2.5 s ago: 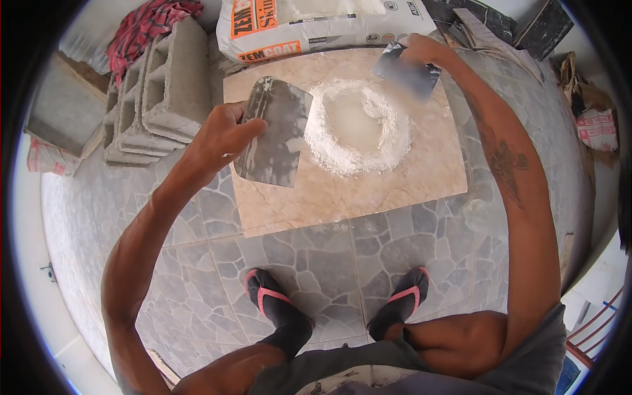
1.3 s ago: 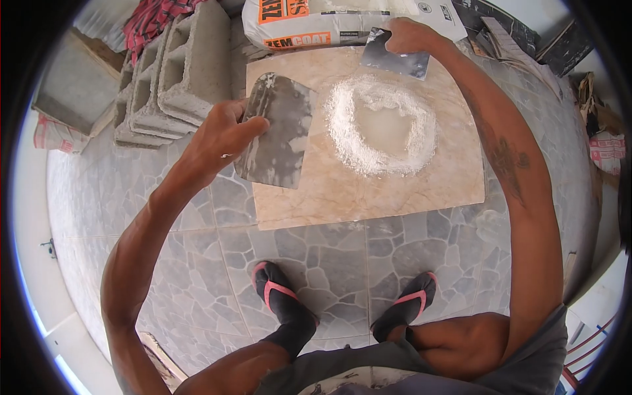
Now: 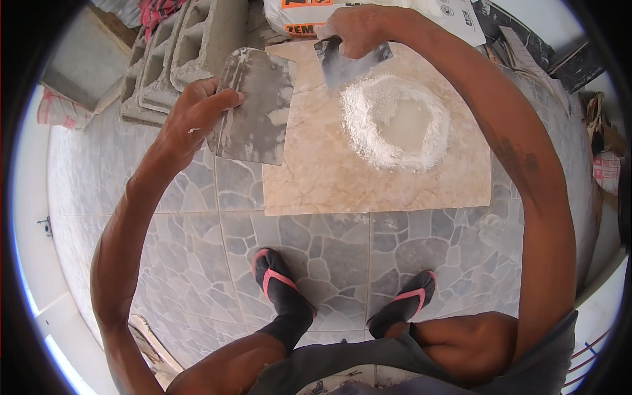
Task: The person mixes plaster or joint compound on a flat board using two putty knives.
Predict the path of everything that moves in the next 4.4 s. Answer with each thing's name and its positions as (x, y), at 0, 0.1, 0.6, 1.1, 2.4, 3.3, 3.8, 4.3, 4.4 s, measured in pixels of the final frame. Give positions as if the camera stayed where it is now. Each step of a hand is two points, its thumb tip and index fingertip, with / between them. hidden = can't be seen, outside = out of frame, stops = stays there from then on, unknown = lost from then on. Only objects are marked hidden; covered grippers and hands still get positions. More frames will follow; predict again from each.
large gray metal scraper blade: (254, 107) (247, 110) (216, 116) (212, 110) (310, 39) hidden hidden hidden hidden
dark rectangular putty knife: (351, 62) (350, 55) (322, 111) (334, 158) (472, 117) (341, 186) (350, 153) (383, 164) (392, 162)
left hand: (235, 98)/(236, 107) (228, 100)/(228, 110) (194, 108)/(201, 115) (182, 104)/(195, 102) (287, 1)/(298, 8) unknown
right hand: (355, 49)/(335, 46) (349, 40)/(337, 37) (322, 93)/(315, 99) (347, 142)/(345, 142) (493, 117)/(489, 110) (342, 202)/(343, 199) (345, 168)/(348, 165) (386, 182)/(386, 177) (400, 180)/(398, 176)

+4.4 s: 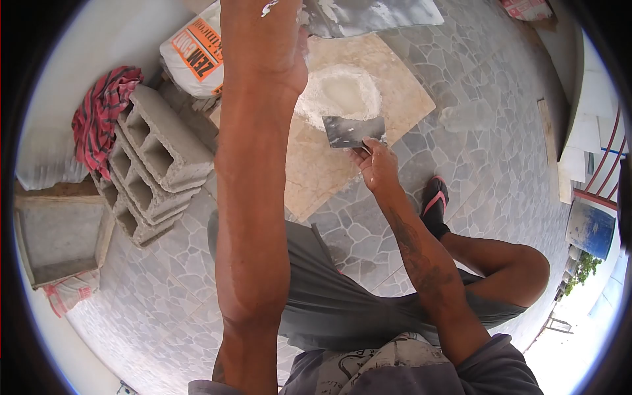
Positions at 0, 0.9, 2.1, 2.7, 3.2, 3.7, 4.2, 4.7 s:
large gray metal scraper blade: (369, 13) (376, 16) (356, 53) (356, 47) (356, 47) (361, 46) (347, 42) (348, 46)
dark rectangular putty knife: (354, 131) (372, 116) (408, 124) (389, 114) (393, 114) (393, 98) (381, 110) (388, 128)
left hand: outside outside (358, 47)/(336, 52) (360, 35)/(332, 46) (360, 36)/(332, 44) (357, 35)/(329, 45) (353, 28)/(322, 37) (347, 26)/(317, 39)
right hand: (366, 139)/(363, 137) (384, 104)/(383, 110) (418, 115)/(416, 116) (395, 104)/(395, 106) (399, 103)/(400, 104) (394, 85)/(396, 90) (386, 98)/(389, 94) (398, 117)/(396, 119)

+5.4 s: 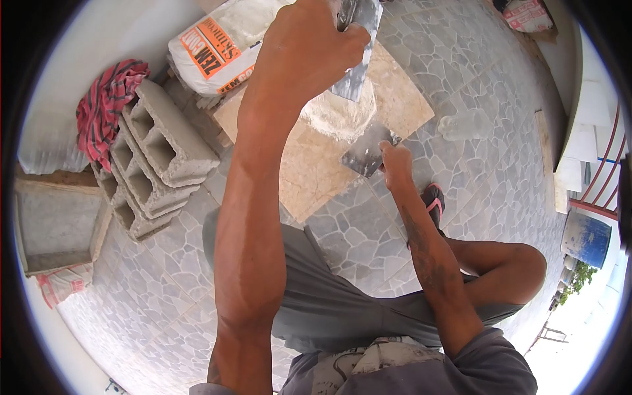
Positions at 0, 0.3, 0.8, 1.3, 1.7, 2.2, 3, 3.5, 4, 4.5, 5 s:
large gray metal scraper blade: (357, 45) (355, 49) (339, 44) (282, 53) (248, 88) (285, 207) (313, 311) (308, 328) (326, 331) (315, 324) (329, 326)
dark rectangular putty knife: (369, 150) (350, 157) (354, 128) (385, 60) (360, 62) (360, 68) (334, 58) (323, 52) (301, 75) (312, 86) (285, 99)
left hand: (353, 29)/(327, 40) (350, 29)/(325, 39) (331, 28)/(307, 42) (273, 40)/(255, 53) (234, 80)/(223, 105) (287, 227)/(260, 230) (316, 331)/(297, 323) (313, 349)/(293, 340) (328, 351)/(313, 347) (318, 346)/(299, 338) (334, 345)/(317, 337)
right hand: (381, 142)/(378, 144) (364, 156)/(361, 155) (367, 124)/(366, 125) (383, 50)/(386, 47) (360, 52)/(361, 50) (359, 61)/(347, 55) (329, 54)/(320, 52) (319, 46)/(308, 46) (296, 71)/(285, 71) (317, 71)/(297, 77) (276, 97)/(271, 101)

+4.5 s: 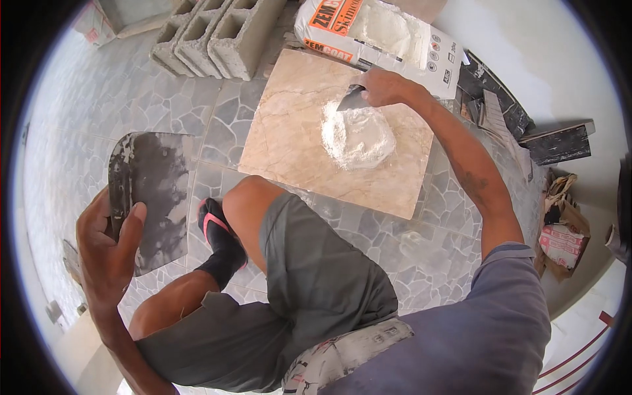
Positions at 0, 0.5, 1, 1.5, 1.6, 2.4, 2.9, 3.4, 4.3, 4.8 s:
large gray metal scraper blade: (155, 197) (158, 206) (178, 199) (181, 196) (179, 198) (227, 182) (229, 190) (215, 183) (215, 187) (206, 182)
dark rectangular putty knife: (354, 99) (331, 91) (335, 108) (373, 86) (367, 89) (355, 87) (345, 102) (382, 90) (395, 102) (388, 117)
left hand: (137, 209)/(137, 193) (144, 220)/(145, 203) (162, 215)/(153, 212) (166, 213)/(157, 209) (165, 215)/(156, 212) (202, 217)/(201, 208) (198, 216)/(195, 211) (188, 222)/(194, 195) (188, 213)/(197, 193) (183, 214)/(189, 191)
right hand: (367, 94)/(353, 84) (328, 82)/(323, 82) (349, 99)/(337, 98) (373, 77)/(368, 71) (368, 81)/(362, 75) (358, 78)/(352, 75) (355, 90)/(348, 87) (381, 80)/(376, 75) (395, 92)/(392, 87) (395, 109)/(393, 99)

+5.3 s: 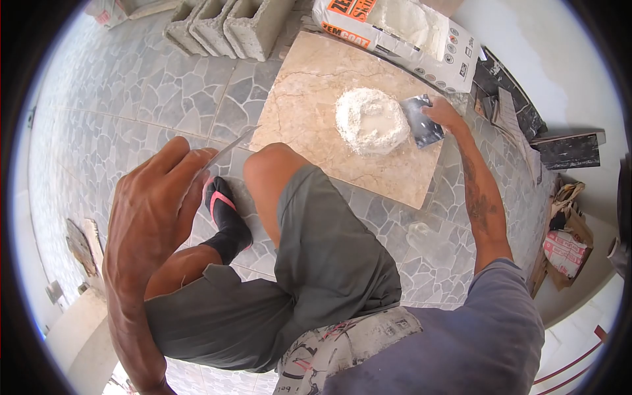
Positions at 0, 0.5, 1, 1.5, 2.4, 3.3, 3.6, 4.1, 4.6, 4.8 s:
large gray metal scraper blade: (215, 158) (216, 156) (224, 150) stops
dark rectangular putty knife: (422, 120) (425, 139) (399, 160) (407, 151) (399, 147) (378, 157) (375, 167) (358, 162) (380, 148) (394, 135)
left hand: (198, 180)/(210, 158) (197, 176)/(207, 155) (205, 169)/(215, 151) stops
right hand: (424, 109)/(425, 107) (431, 129)/(433, 124) (410, 155)/(410, 151) (418, 146)/(418, 144) (409, 143)/(409, 143) (389, 159)/(386, 154) (385, 171)/(381, 165) (365, 168)/(361, 161) (388, 152)/(383, 148) (405, 132)/(403, 134)

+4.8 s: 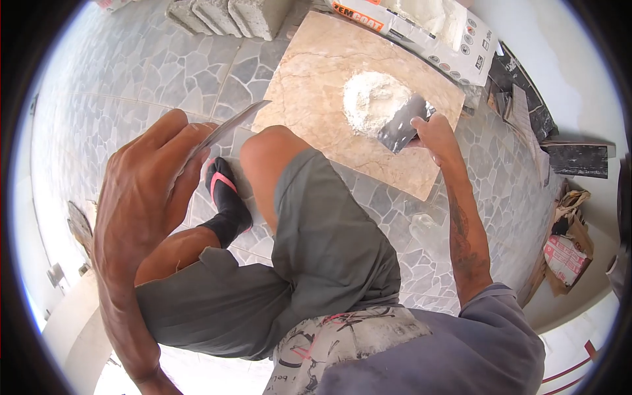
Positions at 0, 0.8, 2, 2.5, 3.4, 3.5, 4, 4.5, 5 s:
large gray metal scraper blade: (215, 136) (198, 151) (208, 146) (202, 151) (207, 145) (205, 148) (202, 144) (217, 140) (212, 142)
dark rectangular putty knife: (404, 123) (326, 94) (385, 85) (380, 62) (384, 77) (384, 84) (428, 109) (413, 132) (417, 124)
left hand: (197, 156)/(202, 137) (171, 187)/(170, 165) (181, 175)/(182, 155) (176, 187)/(178, 162) (181, 179)/(184, 156) (180, 180)/(181, 157) (180, 170)/(184, 150) (195, 164)/(194, 147) (192, 167)/(190, 150)
right hand: (415, 121)/(413, 123) (328, 79)/(325, 82) (411, 81)/(400, 78) (385, 51)/(379, 50) (408, 83)/(392, 76) (407, 90)/(393, 82) (437, 123)/(431, 109) (419, 125)/(427, 118) (420, 117)/(426, 108)

